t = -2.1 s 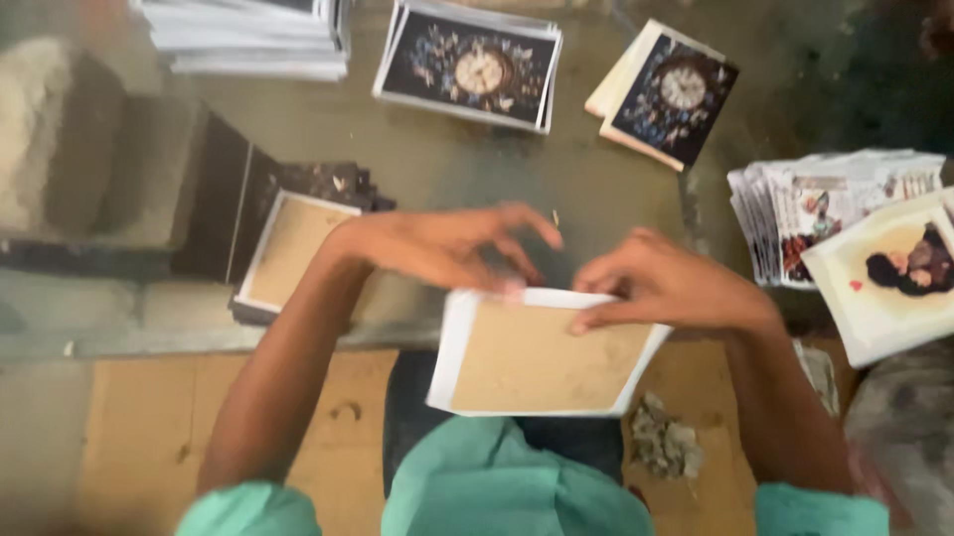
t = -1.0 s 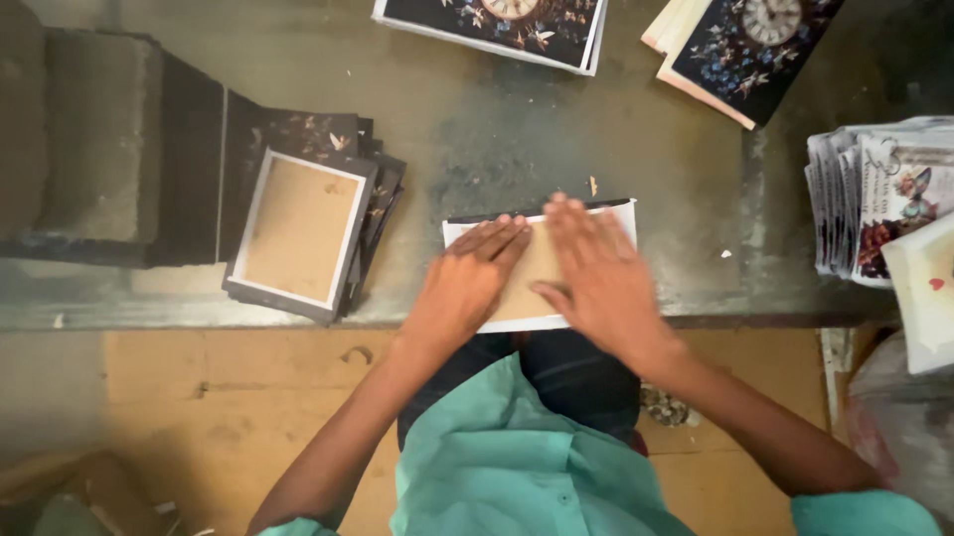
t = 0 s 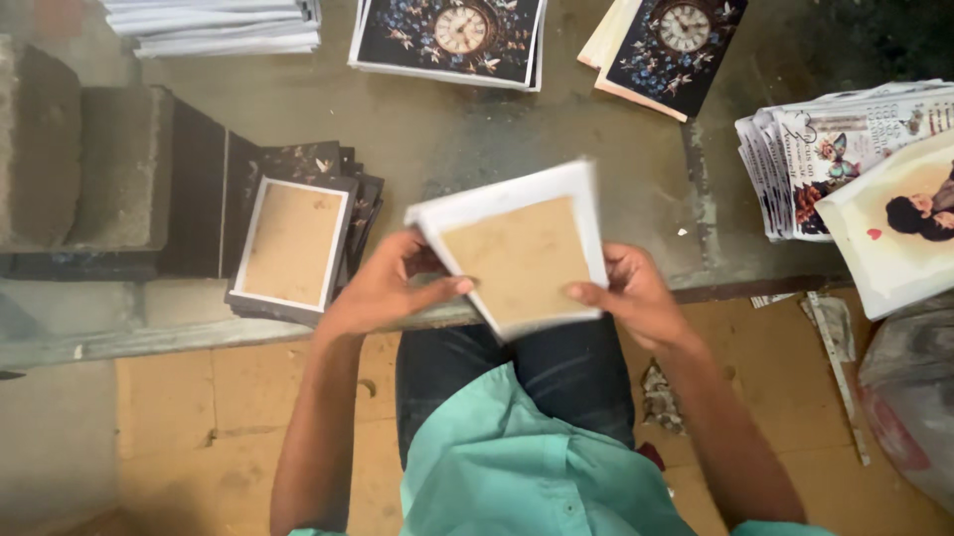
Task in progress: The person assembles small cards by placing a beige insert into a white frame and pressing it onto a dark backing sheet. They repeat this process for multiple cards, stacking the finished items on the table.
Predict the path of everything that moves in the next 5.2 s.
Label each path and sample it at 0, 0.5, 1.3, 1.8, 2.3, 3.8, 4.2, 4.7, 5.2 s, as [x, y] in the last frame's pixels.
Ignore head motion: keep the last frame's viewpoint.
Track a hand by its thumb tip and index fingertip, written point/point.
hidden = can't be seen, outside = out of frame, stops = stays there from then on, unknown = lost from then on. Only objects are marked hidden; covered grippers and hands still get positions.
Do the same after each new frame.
clock-print card with beige board backing: [514, 253] [535, 265] [522, 246] [529, 257] [526, 265] [522, 262] [538, 262] stops
left hand: [475, 281]/[476, 245] [492, 266]/[519, 226] [444, 270]/[456, 239] [503, 252]/[491, 265] [463, 210]/[492, 220] [475, 198]/[495, 198] [498, 191]/[515, 194] [493, 200]/[508, 210] [481, 219]/[494, 207]
right hand: [568, 290]/[575, 254] [572, 249]/[562, 215] [562, 247]/[597, 173] [549, 263]/[645, 172] [579, 190]/[556, 212] [565, 190]/[571, 168] [580, 189]/[600, 185] [568, 197]/[604, 191] [566, 198]/[602, 166]

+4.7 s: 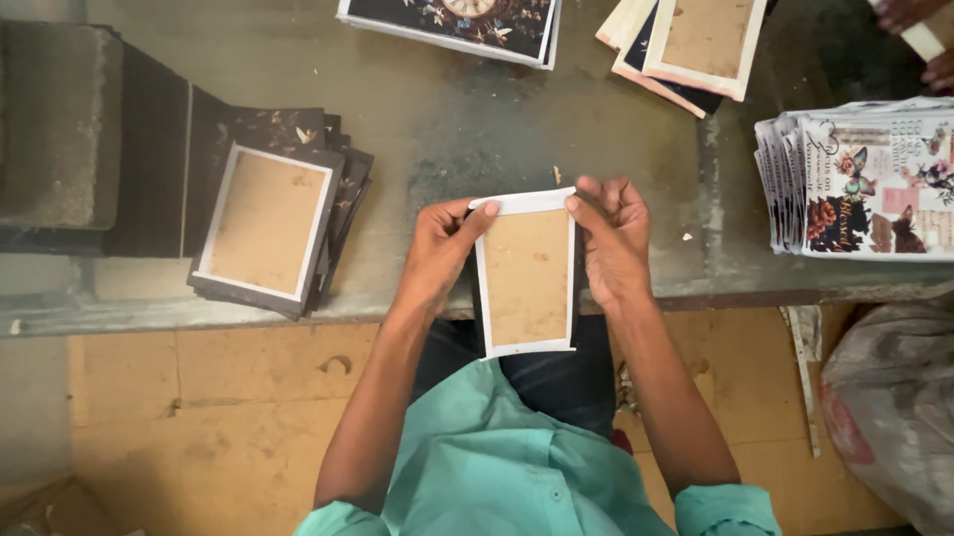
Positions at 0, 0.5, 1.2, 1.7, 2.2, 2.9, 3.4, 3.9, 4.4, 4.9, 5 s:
clock-print card with beige board backing: [526, 274] [531, 271] [492, 283] [493, 282] [496, 283] [489, 300] [519, 258] [556, 233] [524, 284] [514, 290] [512, 290]
left hand: [496, 207]/[510, 216] [482, 226]/[496, 212] [481, 253]/[484, 204] [478, 255]/[481, 223] [520, 167]/[560, 126] [576, 159]/[598, 120] [493, 201]/[464, 174] [477, 301]/[481, 289] [470, 235]/[494, 247] [465, 234]/[499, 247] [472, 235]/[502, 235]
right hand: [572, 205]/[610, 202] [571, 207]/[611, 177] [527, 222]/[538, 205] [503, 277]/[492, 216] [504, 279]/[551, 183] [493, 293]/[607, 196] [509, 306]/[607, 200] [597, 266]/[618, 209] [584, 215]/[555, 220] [550, 239]/[535, 230] [550, 241]/[534, 231]

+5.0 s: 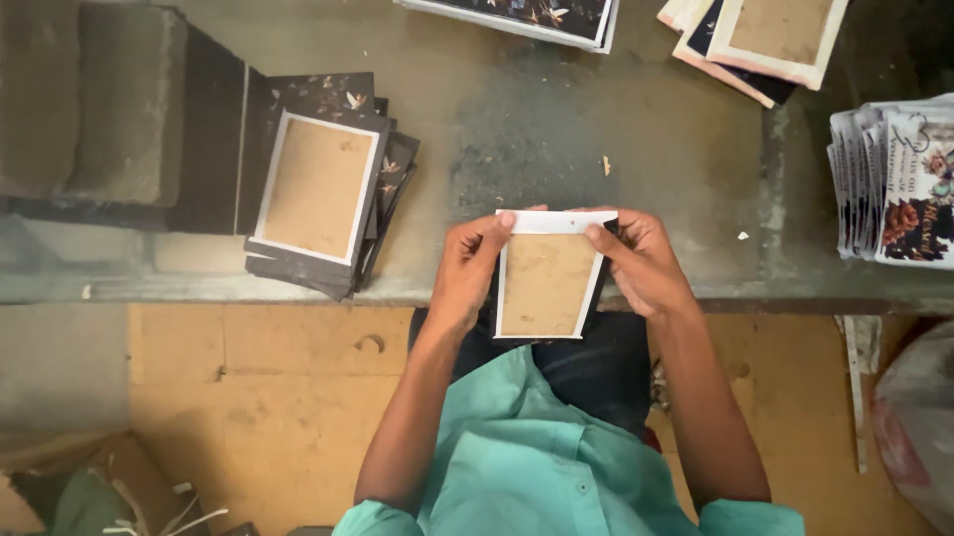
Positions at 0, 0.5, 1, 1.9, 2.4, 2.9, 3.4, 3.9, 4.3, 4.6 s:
clock-print card with beige board backing: [546, 278] [553, 272] [536, 263] [536, 267] [542, 275] [530, 283] [513, 273] [314, 179] stops
clock-print card with beige board backing: [514, 12] [514, 12] [514, 12] [514, 12] [514, 12] [514, 12] [514, 12] [514, 12] outside outside
left hand: [508, 218]/[539, 220] [519, 233]/[523, 184] [504, 215]/[516, 143] [478, 113]/[485, 63] [581, 95]/[591, 34] [550, 109]/[547, 88] [521, 248]/[506, 232] [360, 256]/[345, 226] [585, 51]/[593, 9] [592, 5]/outside
right hand: [588, 229]/[572, 218] [577, 223]/[560, 203] [563, 212]/[554, 187] [547, 267]/[537, 228] [552, 291]/[631, 206] [796, 308]/[682, 210] [529, 302]/[626, 221] [613, 258]/[684, 211] [602, 241]/[666, 206] [615, 250]/[675, 217]

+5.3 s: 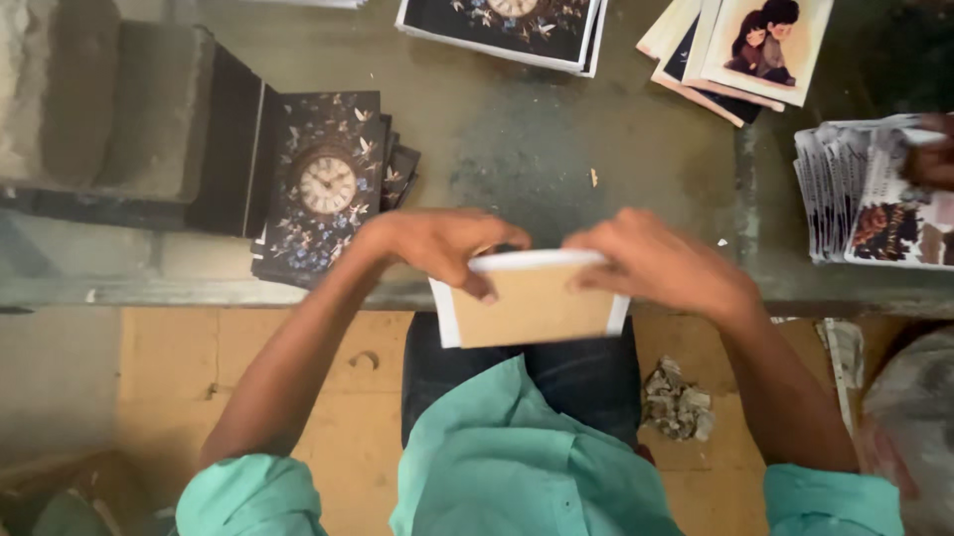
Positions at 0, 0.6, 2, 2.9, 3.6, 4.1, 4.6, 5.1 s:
clock-print card with beige board backing: [534, 298] [528, 267] [542, 277] [532, 272] [531, 238] [553, 233] [587, 215] [617, 223]
left hand: [490, 293]/[536, 248] [491, 271]/[508, 231] [468, 294]/[486, 248] [493, 273]/[505, 234] [483, 223]/[478, 194] [515, 248]/[525, 223] [470, 280]/[440, 244] [497, 296]/[488, 246]
right hand: [580, 284]/[570, 253] [544, 268]/[538, 222] [593, 293]/[584, 267] [577, 256]/[564, 236] [517, 311]/[540, 223] [579, 257]/[579, 210] [614, 243]/[615, 200] [635, 255]/[634, 221]

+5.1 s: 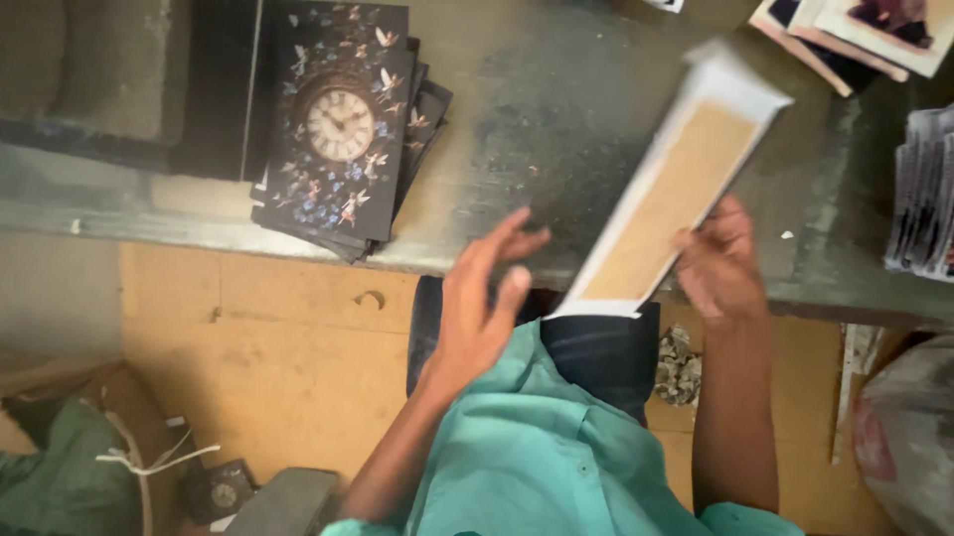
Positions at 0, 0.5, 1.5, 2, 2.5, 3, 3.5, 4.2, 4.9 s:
clock-print card with beige board backing: [668, 197] [570, 253] [570, 263] [565, 257] [563, 252] [569, 254] [551, 266] [554, 270] [549, 275]
left hand: [527, 272]/[522, 211] [513, 180]/[543, 210] [530, 155]/[554, 195] [535, 156]/[576, 174] [563, 209]/[572, 168] [542, 188]/[546, 200] [531, 230]/[542, 160] [540, 118]/[551, 78] [684, 155]/[752, 125]
right hand: [679, 235]/[684, 195] [660, 183]/[630, 190] [624, 194]/[611, 180] [628, 195]/[612, 182] [631, 190]/[618, 179] [629, 180]/[613, 166] [600, 199]/[599, 187] [563, 263]/[558, 211] [551, 251]/[713, 172]

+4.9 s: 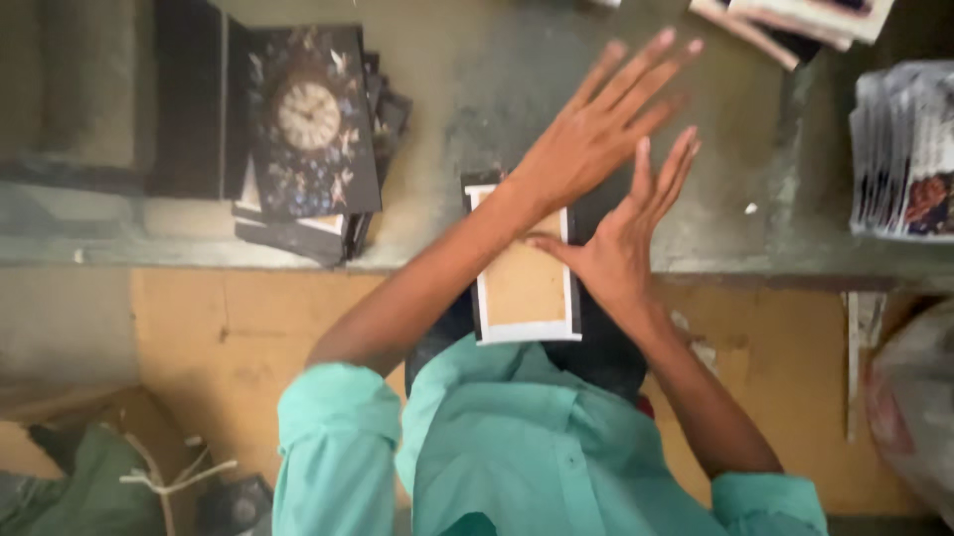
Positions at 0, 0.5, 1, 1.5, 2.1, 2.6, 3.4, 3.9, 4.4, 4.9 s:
clock-print card with beige board backing: [522, 259] [523, 249] [570, 225] [548, 236] [555, 238] [529, 250] [530, 252] [526, 260] [518, 247] [524, 246]
left hand: [631, 134]/[682, 97] [520, 186]/[492, 191] [514, 201]/[528, 186] [488, 176]/[515, 190] [501, 197]/[518, 176] [482, 187]/[494, 165] [511, 178]/[513, 153] [565, 144]/[589, 104] [644, 132]/[665, 73] [464, 119]/[524, 88]
right hand: [524, 239]/[649, 142] [551, 283]/[633, 184] [592, 212]/[591, 194] [609, 181]/[590, 189] [603, 179]/[590, 172] [578, 196]/[576, 167] [535, 259]/[526, 196] [534, 264]/[588, 182] [525, 254]/[641, 162] [522, 257]/[629, 154]

